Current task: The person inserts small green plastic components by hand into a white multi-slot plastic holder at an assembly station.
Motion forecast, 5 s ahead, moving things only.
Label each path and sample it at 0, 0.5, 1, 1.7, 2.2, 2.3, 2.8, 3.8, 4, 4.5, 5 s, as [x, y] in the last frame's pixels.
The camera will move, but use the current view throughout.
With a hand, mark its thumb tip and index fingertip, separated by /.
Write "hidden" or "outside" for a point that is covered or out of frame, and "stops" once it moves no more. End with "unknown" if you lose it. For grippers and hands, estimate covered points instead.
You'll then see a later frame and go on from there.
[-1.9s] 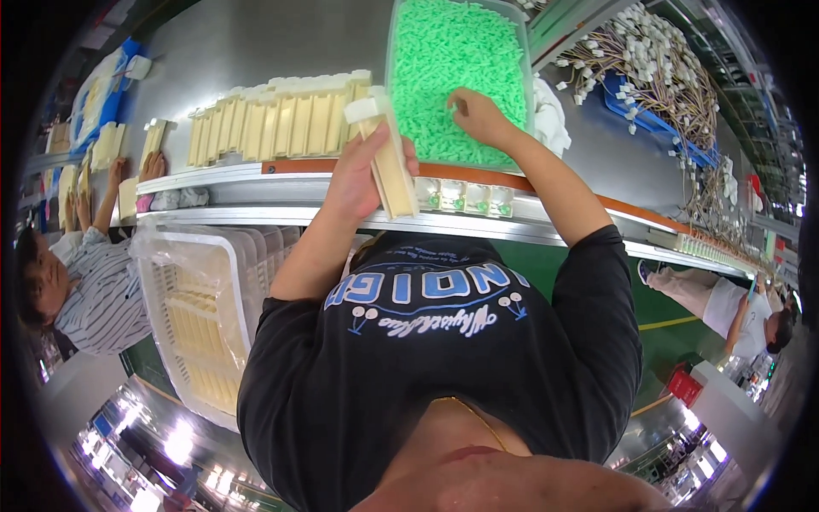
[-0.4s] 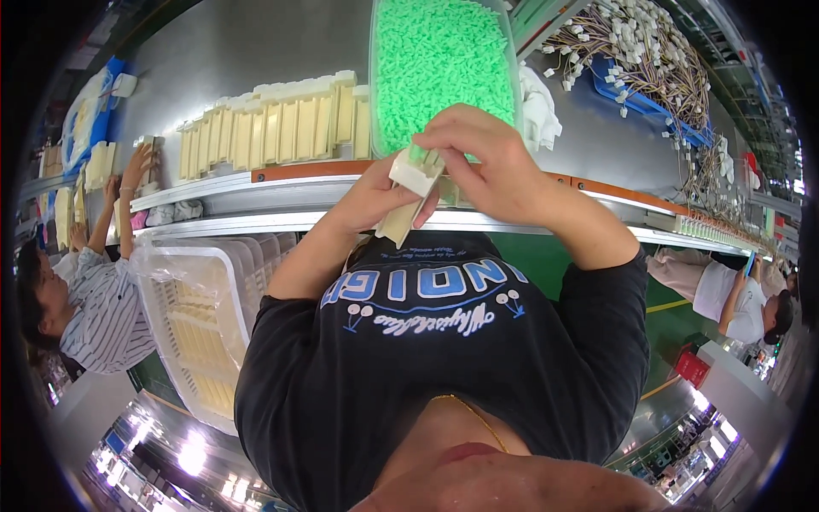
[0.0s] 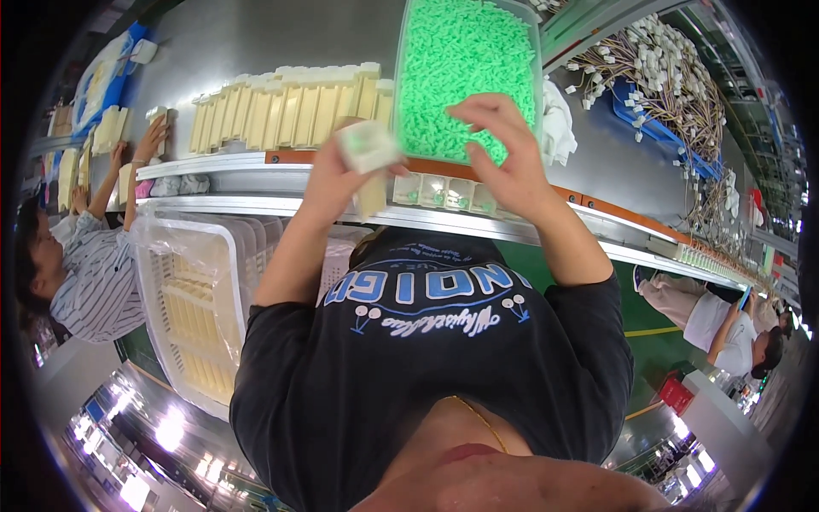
cream plastic slotted holder: [369, 164] [310, 173] [390, 182] stops
cream plastic slotted holder: [366, 92] [366, 92] [366, 92] [344, 89] [453, 112] [457, 118] [437, 131] [422, 140] [429, 145] [435, 147] [411, 143]
small green plastic clip: [362, 147] [308, 184] hidden hidden hidden hidden hidden hidden hidden hidden hidden
left hand: [390, 162]/[388, 133] [343, 176]/[308, 164] [365, 168]/[362, 156] [336, 66]/[331, 54] [442, 66]/[431, 51] [446, 73]/[443, 63] [439, 87]/[452, 99] [424, 103]/[437, 116] [431, 108]/[441, 121] [440, 112]/[453, 123] [416, 111]/[428, 121]
right hand: [480, 145]/[456, 116] [495, 139]/[484, 123] [492, 135]/[484, 124] [504, 123]/[497, 113] [474, 39]/[469, 22] [480, 45]/[477, 27] [494, 119]/[485, 107] [485, 115]/[483, 111] [486, 110]/[482, 107] [492, 106]/[484, 102] [497, 107]/[483, 99]

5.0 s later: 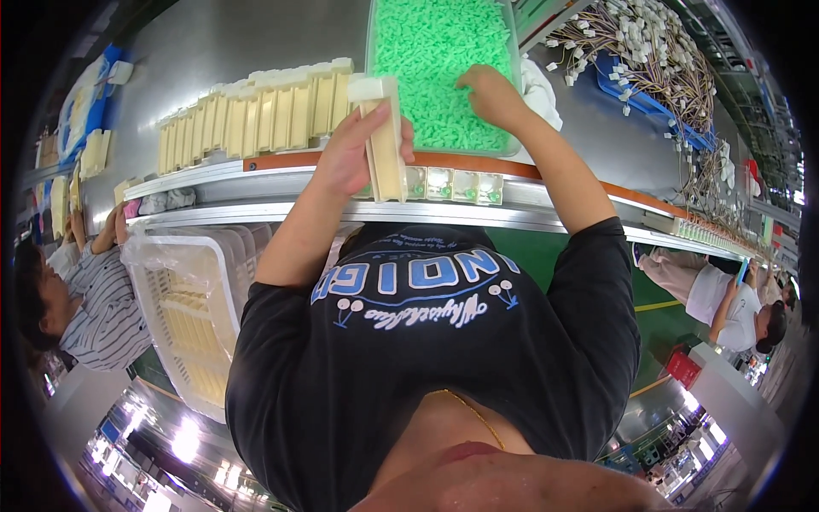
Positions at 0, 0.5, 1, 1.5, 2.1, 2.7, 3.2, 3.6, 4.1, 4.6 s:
cream plastic slotted holder: [364, 180] [364, 180] [364, 180] [364, 180] [364, 180] [364, 180] [364, 180] [407, 182] [559, 196] [560, 197]
cream plastic slotted holder: [381, 138] [385, 143] [383, 146] [401, 176] [421, 206] [365, 168] [346, 182] [381, 182] [544, 195] [544, 200]
cream plastic slotted holder: [388, 180] [388, 180] [388, 180] [388, 180] [388, 180] [388, 180] [388, 180] [435, 183] [578, 199] [580, 200]
cream plastic slotted holder: [415, 183] [415, 183] [415, 183] [415, 183] [415, 183] [415, 183] [415, 183] [460, 185] [594, 202] [596, 204]
cream plastic slotted holder: [438, 184] [438, 184] [438, 184] [438, 184] [438, 184] [438, 184] [438, 184] [488, 189] [611, 206] hidden
cream plastic slotted holder: [463, 187] [463, 187] [463, 187] [463, 187] [463, 187] [463, 187] [463, 187] [512, 193] [624, 210] hidden
cream plastic slotted holder: [489, 189] [489, 189] [489, 189] [489, 189] [489, 189] [489, 189] [489, 189] [533, 196] [634, 213] hidden
small green plastic clip: hidden hidden hidden [442, 95] [433, 174] [382, 183] [353, 189] [443, 191] [540, 201] [542, 204]
left hand: [386, 105]/[400, 114] [390, 109]/[404, 117] [390, 111]/[402, 119] [414, 164]/[430, 153] [435, 203]/[452, 184] [391, 144]/[395, 116] [349, 191]/[330, 175] [382, 177]/[372, 192] [521, 197]/[512, 196] [348, 85]/[353, 66]
right hand: [475, 92]/[461, 85] [459, 105]/[452, 102] [448, 121]/[451, 113] [448, 97]/[447, 93] [451, 169]/[450, 164] [443, 135]/[404, 100] [498, 122]/[493, 106] [528, 131]/[527, 114] [637, 163]/[639, 153] [575, 119]/[575, 103]

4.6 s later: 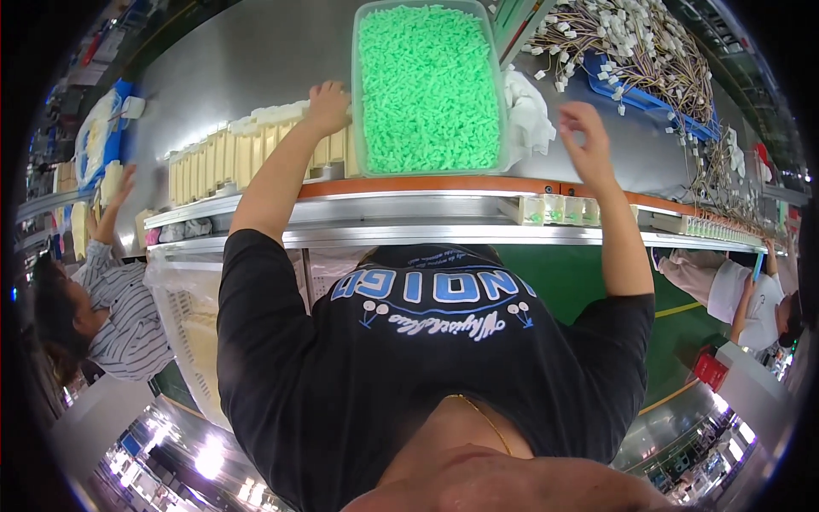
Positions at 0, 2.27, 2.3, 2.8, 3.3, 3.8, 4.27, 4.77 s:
cream plastic slotted holder: [337, 131] [398, 217] [398, 216] [388, 213] [376, 187] [339, 202] [402, 211] [482, 211]
small green plastic clip: hidden [398, 183] [398, 182] [388, 178] [357, 198] [336, 214] [405, 220] [489, 218]
left hand: [345, 115]/[349, 95] [418, 214]/[440, 201] [419, 215]/[441, 202] [408, 207]/[437, 211] [411, 170]/[417, 140] [371, 208]/[350, 183] [415, 221]/[409, 198] [344, 152]/[349, 139]
right hand: [563, 127]/[560, 109] [441, 176]/[440, 170] [442, 175]/[442, 169] [443, 173]/[423, 173] [454, 156]/[411, 133] [469, 121]/[455, 112] [436, 134]/[425, 131] [442, 136]/[439, 135]

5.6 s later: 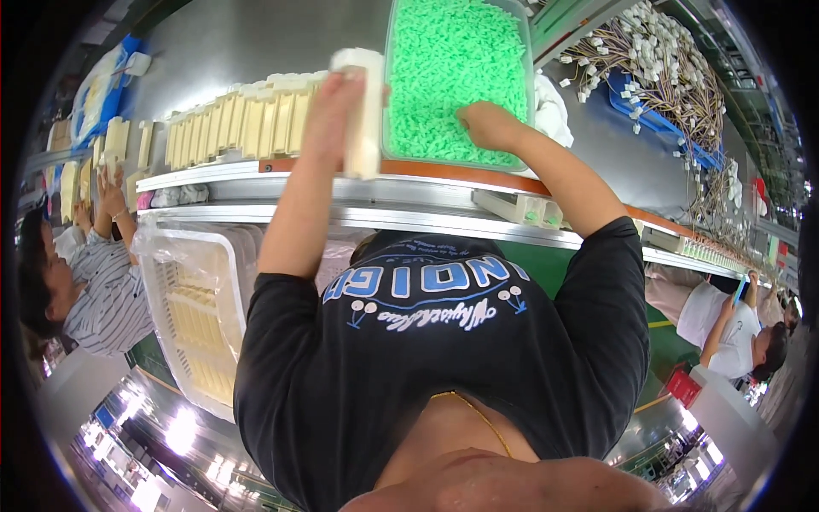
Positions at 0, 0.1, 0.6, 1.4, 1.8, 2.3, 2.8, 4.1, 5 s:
cream plastic slotted holder: [362, 113] [391, 133] [422, 165] [439, 206] [436, 181] [367, 166] [432, 196] stops
cream plastic slotted holder: hidden hidden hidden hidden hidden [299, 119] [299, 119] [317, 106] [425, 164]
small green plastic clip: hidden hidden [479, 120] [454, 178] [443, 157] [439, 187] [436, 207] stops
left hand: [352, 71]/[349, 51] [388, 89]/[400, 78] [431, 143]/[441, 145] [452, 207]/[468, 185] [454, 181]/[460, 152] [383, 175]/[360, 149] [439, 209]/[441, 173] [310, 67]/[308, 41] [433, 145]/[440, 139]
right hand: [476, 128]/[472, 126] [475, 119]/[472, 117] [475, 113]/[481, 110] [461, 168]/[465, 163] [471, 163]/[444, 147] [489, 120]/[473, 108] [449, 113]/[435, 111] [461, 118]/[454, 114] [457, 108]/[454, 104]

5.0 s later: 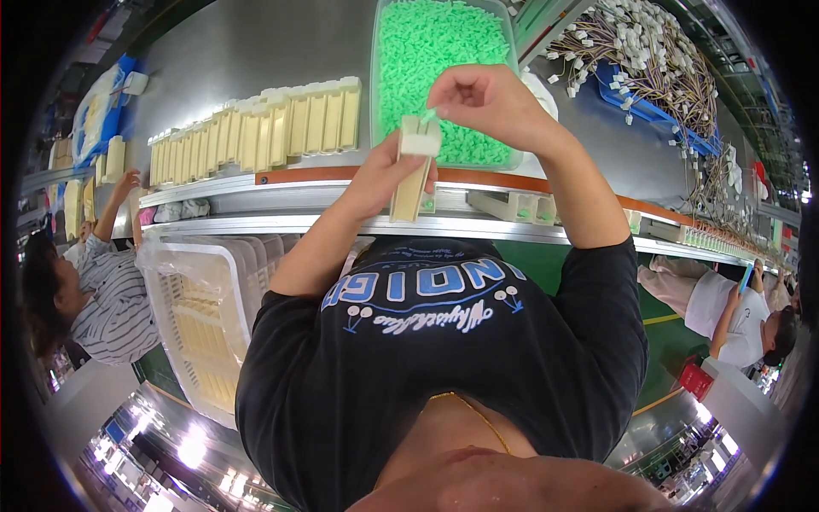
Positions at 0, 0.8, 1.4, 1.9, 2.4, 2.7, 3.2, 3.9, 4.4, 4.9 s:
cream plastic slotted holder: [427, 202] [427, 202] [427, 202] [427, 202] [427, 202] [442, 199] [487, 201] stops
cream plastic slotted holder: [413, 168] [424, 196] [409, 186] [339, 174] [394, 207] [415, 199] [461, 199] stops
cream plastic slotted holder: hidden hidden hidden [278, 131] [278, 131] [278, 131] [278, 131] [295, 108] [362, 134] [380, 152]
small green plastic clip: [428, 205] [428, 205] [428, 205] [428, 205] [428, 205] [449, 206] [491, 208] stops
small green plastic clip: [429, 116] [426, 168] [412, 152] [340, 185] [396, 216] [421, 204] [465, 206] stops
left hand: [421, 148]/[429, 142] [438, 203]/[450, 173] [430, 178]/[439, 156] [363, 178]/[340, 159] [403, 212]/[380, 187] [420, 225]/[403, 200] [285, 99]/[290, 80] [282, 84]/[273, 58] [353, 100]/[374, 108] [380, 120]/[393, 129]
right hand: [441, 110]/[437, 106] [442, 163]/[442, 157] [445, 150]/[415, 137] [470, 126]/[451, 113] [438, 152]/[424, 147] [427, 155]/[418, 145] [490, 140]/[484, 125] [420, 138]/[417, 132] [425, 136]/[424, 137] [440, 136]/[442, 138]

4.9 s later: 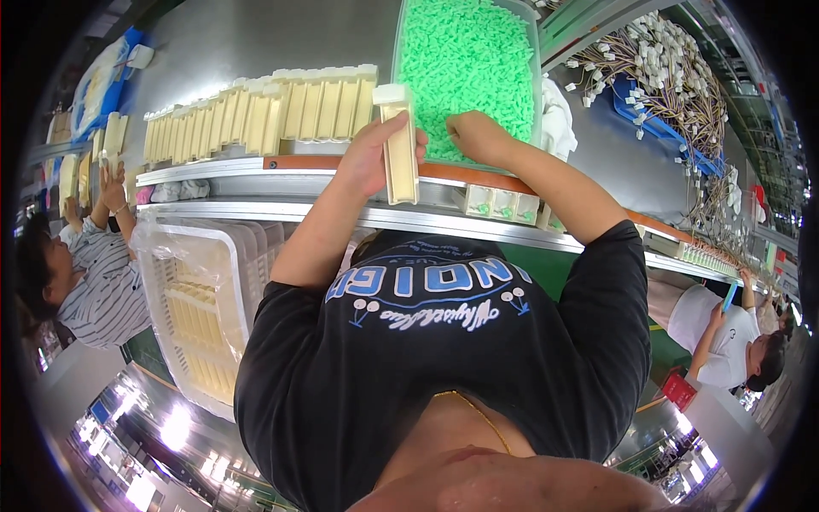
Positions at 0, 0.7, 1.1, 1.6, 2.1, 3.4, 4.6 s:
cream plastic slotted holder: [398, 145] [432, 178] [434, 204] [421, 193] [423, 187] [462, 200] [462, 200]
cream plastic slotted holder: [273, 118] [273, 118] [273, 118] [273, 118] [273, 118] [276, 109] [400, 151]
small green plastic clip: hidden [446, 147] [454, 174] [434, 141] [421, 198] [466, 207] [466, 207]
left hand: [402, 113]/[413, 123] [440, 186]/[447, 150] [447, 209]/[465, 180] [438, 173]/[447, 148] [428, 199]/[412, 168] [274, 82]/[276, 71] [403, 119]/[420, 132]
right hand: [456, 134]/[457, 136] [457, 138]/[460, 136] [463, 167]/[462, 164] [470, 155]/[435, 138] [490, 129]/[475, 120] [481, 122]/[473, 117] [453, 107]/[452, 104]

